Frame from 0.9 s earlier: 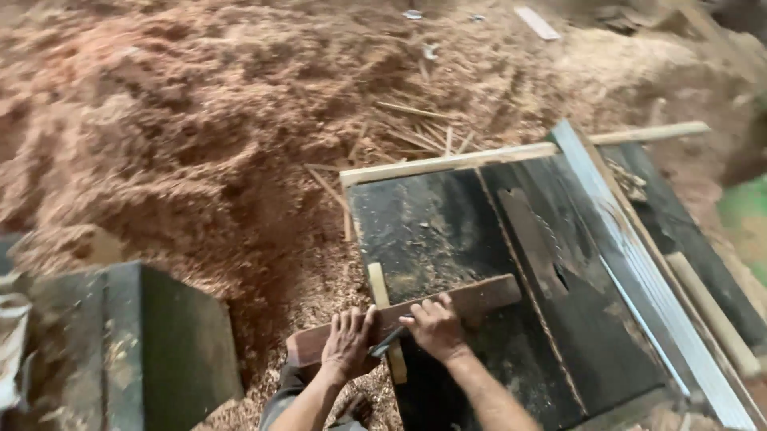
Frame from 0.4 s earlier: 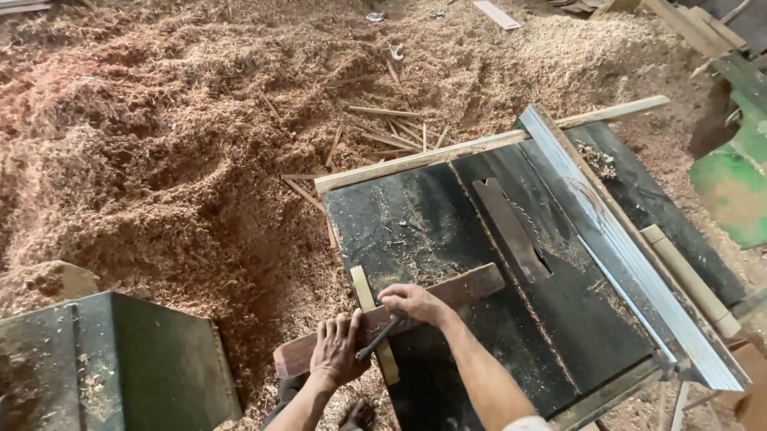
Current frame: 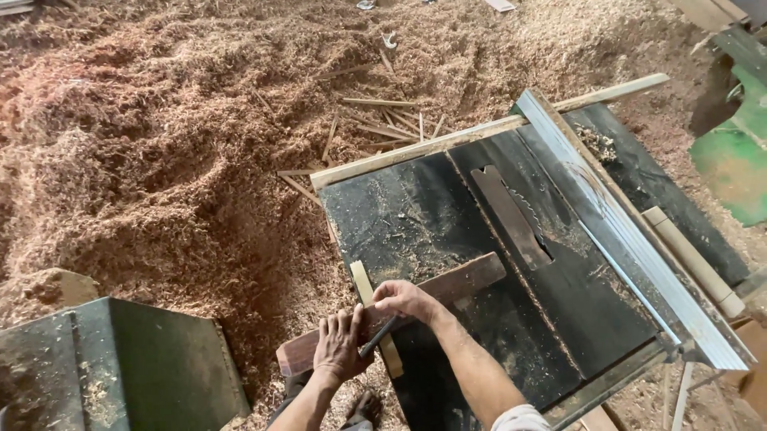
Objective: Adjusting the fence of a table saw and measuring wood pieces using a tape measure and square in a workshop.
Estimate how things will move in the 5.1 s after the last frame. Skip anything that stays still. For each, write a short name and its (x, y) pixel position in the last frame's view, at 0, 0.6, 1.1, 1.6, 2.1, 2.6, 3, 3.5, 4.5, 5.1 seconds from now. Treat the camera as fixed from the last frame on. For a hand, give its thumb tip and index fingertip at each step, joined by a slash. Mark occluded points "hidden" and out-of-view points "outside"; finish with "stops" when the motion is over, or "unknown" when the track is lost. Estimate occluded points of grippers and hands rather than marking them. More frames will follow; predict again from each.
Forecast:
left hand: (374, 353)/(359, 306) (375, 358)/(358, 307) (376, 359)/(359, 308) (375, 358)/(360, 308) (375, 359)/(360, 308) (374, 360)/(359, 306) (373, 357)/(360, 305) (376, 362)/(360, 310) (359, 353)/(364, 306) (361, 360)/(364, 307)
right hand: (376, 306)/(375, 302) (392, 316)/(392, 307) (399, 327)/(404, 309) (385, 312)/(404, 311) (381, 327)/(374, 327) (377, 321)/(373, 316) (383, 287)/(386, 286) (381, 288)/(384, 282) (402, 323)/(401, 307) (394, 319)/(399, 300)

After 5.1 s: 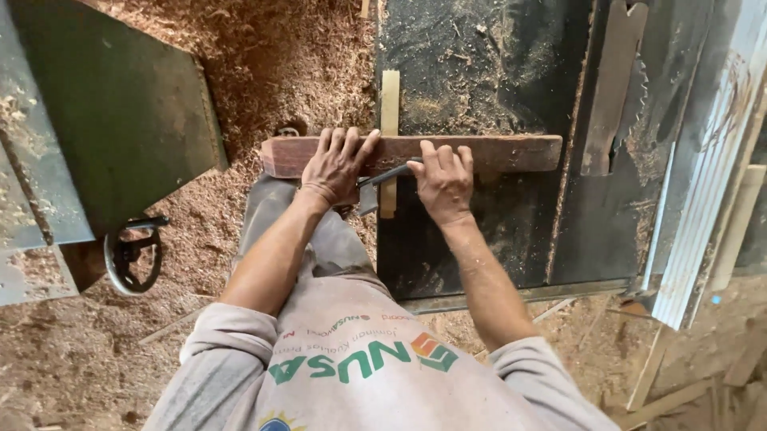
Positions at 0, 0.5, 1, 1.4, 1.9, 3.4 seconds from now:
black metal screw clamp: (386, 176) (382, 181) (383, 179) (378, 184) (385, 182) (407, 221)
left hand: (350, 185)/(377, 133) (348, 182)/(378, 132) (350, 180)/(376, 133) (365, 198)/(373, 135) (289, 270)/(269, 231) (433, 321)/(435, 313)
right hand: (408, 167)/(423, 145) (398, 156)/(386, 156) (392, 165)/(392, 161) (389, 163)/(393, 150) (402, 134)/(418, 132) (455, 352)/(449, 352)

